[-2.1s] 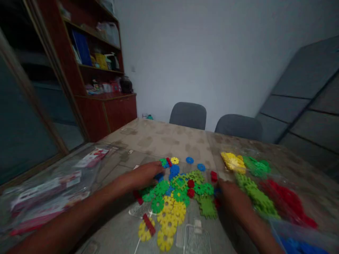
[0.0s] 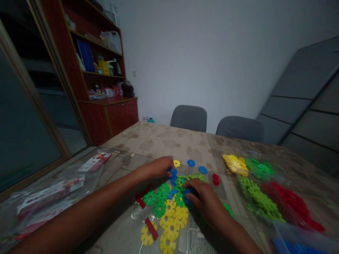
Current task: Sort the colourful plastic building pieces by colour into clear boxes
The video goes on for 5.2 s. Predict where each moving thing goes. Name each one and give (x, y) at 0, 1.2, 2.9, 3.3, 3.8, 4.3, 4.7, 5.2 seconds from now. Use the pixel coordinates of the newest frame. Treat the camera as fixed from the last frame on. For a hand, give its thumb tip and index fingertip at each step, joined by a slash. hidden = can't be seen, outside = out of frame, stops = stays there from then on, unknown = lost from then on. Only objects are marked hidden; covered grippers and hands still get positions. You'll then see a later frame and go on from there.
blue flower disc: (188, 197) (175, 194) hidden hidden hidden hidden hidden hidden
blue flower disc: (173, 179) (164, 188) hidden hidden hidden hidden hidden hidden
green flower disc: (164, 190) hidden (158, 195) (162, 193) (163, 191) (161, 190) (158, 185) (151, 197)
left hand: (169, 177)/(170, 175) (161, 190)/(163, 186) (152, 214)/(164, 198) (157, 194)/(162, 193) (160, 187)/(167, 187) (158, 197)/(166, 189) (154, 186)/(164, 186) (141, 202)/(152, 196)
right hand: (188, 196)/(182, 191) (176, 204)/(173, 193) unknown

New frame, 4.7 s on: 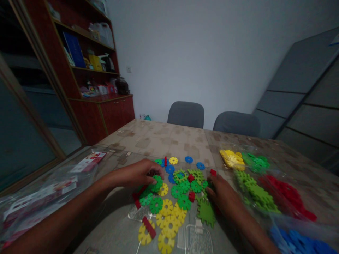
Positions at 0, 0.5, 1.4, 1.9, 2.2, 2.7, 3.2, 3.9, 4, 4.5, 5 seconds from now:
green flower disc: (156, 183) (149, 195) (156, 203) (173, 195) (179, 203) (224, 169) hidden hidden hidden hidden hidden
green flower disc: (209, 186) (209, 188) (225, 204) (194, 196) (181, 203) (224, 169) hidden hidden hidden hidden hidden
lime green square plate: (206, 212) (206, 212) (206, 212) (206, 212) (206, 212) (206, 212) (206, 212) (206, 212) (196, 221) stops
left hand: (151, 185)/(162, 184) (138, 201)/(150, 194) (147, 209)/(163, 199) (164, 203)/(166, 193) (174, 209)/(173, 196) (176, 194)/(177, 189) (171, 189)/(173, 188) (147, 193)/(154, 182) (152, 193)/(159, 186) (140, 196)/(147, 183) (146, 207)/(153, 197)
right hand: (210, 189)/(208, 181) (213, 188)/(210, 183) (232, 207)/(219, 191) (196, 199)/(194, 197) (185, 210)/(182, 198) (226, 174)/(225, 172) unknown

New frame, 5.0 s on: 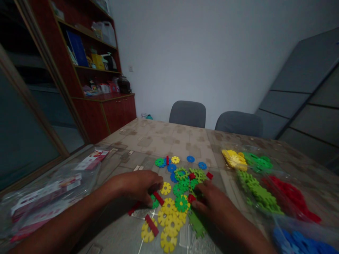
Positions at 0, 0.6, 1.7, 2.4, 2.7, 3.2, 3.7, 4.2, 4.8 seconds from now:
red connector rod: (151, 225) (151, 225) (151, 209) (203, 204) (216, 200) hidden hidden hidden hidden
red connector rod: (158, 198) (151, 193) hidden hidden hidden hidden hidden hidden hidden
red cube connector: (191, 200) (175, 201) (260, 183) hidden hidden hidden hidden hidden hidden
lime green toothed frame: (182, 174) (182, 174) (182, 174) (182, 174) (182, 174) (182, 174) hidden hidden (173, 170)
left hand: (148, 205)/(155, 195) (142, 196)/(148, 192) (144, 203)/(146, 204) (195, 207)/(198, 204) (201, 207)/(202, 191) (170, 172)/(172, 162) (178, 180)/(184, 170) (177, 184)/(179, 181) (169, 177)/(177, 168)
right hand: (197, 200)/(196, 196) (180, 207)/(175, 209) (266, 193)/(266, 196) (217, 220)/(211, 199) (221, 203)/(219, 204) unknown

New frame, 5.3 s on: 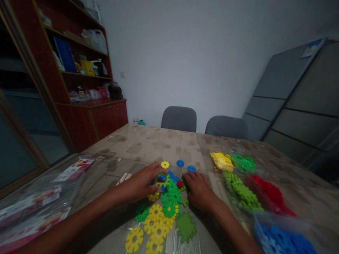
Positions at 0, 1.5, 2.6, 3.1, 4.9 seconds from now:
lime green toothed frame: (160, 181) (172, 207) (239, 173) hidden hidden
left hand: (158, 188)/(169, 176) (153, 189)/(160, 182) (154, 190)/(160, 184) (154, 191)/(161, 184) (148, 187)/(155, 179)
right hand: (191, 193)/(182, 178) (179, 226)/(170, 201) (239, 174)/(233, 163) (247, 186)/(231, 172) unknown

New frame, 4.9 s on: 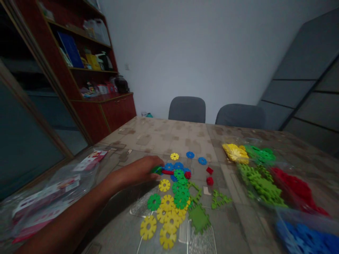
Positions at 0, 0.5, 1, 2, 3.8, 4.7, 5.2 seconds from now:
bunch of yellow flower discs: (169, 218) (169, 218) (169, 218) (169, 218) (162, 225) (169, 220) (167, 222)
green flower disc: (157, 170) (157, 171) (157, 175) hidden (156, 186) stops
left hand: (158, 178)/(165, 170) (158, 181)/(166, 171) (159, 171)/(166, 164) (163, 221)/(176, 201) unknown

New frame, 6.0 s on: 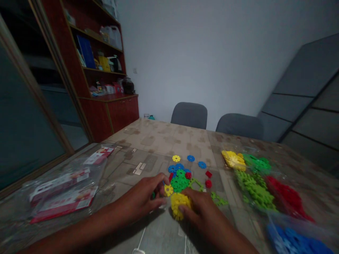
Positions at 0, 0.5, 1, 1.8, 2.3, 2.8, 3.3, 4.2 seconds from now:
bunch of yellow flower discs: (180, 205) hidden hidden (232, 157) stops
left hand: (165, 201)/(166, 193) (154, 189)/(157, 185) (155, 188)/(157, 186) (156, 188)/(158, 187) (164, 185)/(169, 181) (171, 191)/(174, 186) (167, 185)/(167, 188) (153, 195)/(159, 183)

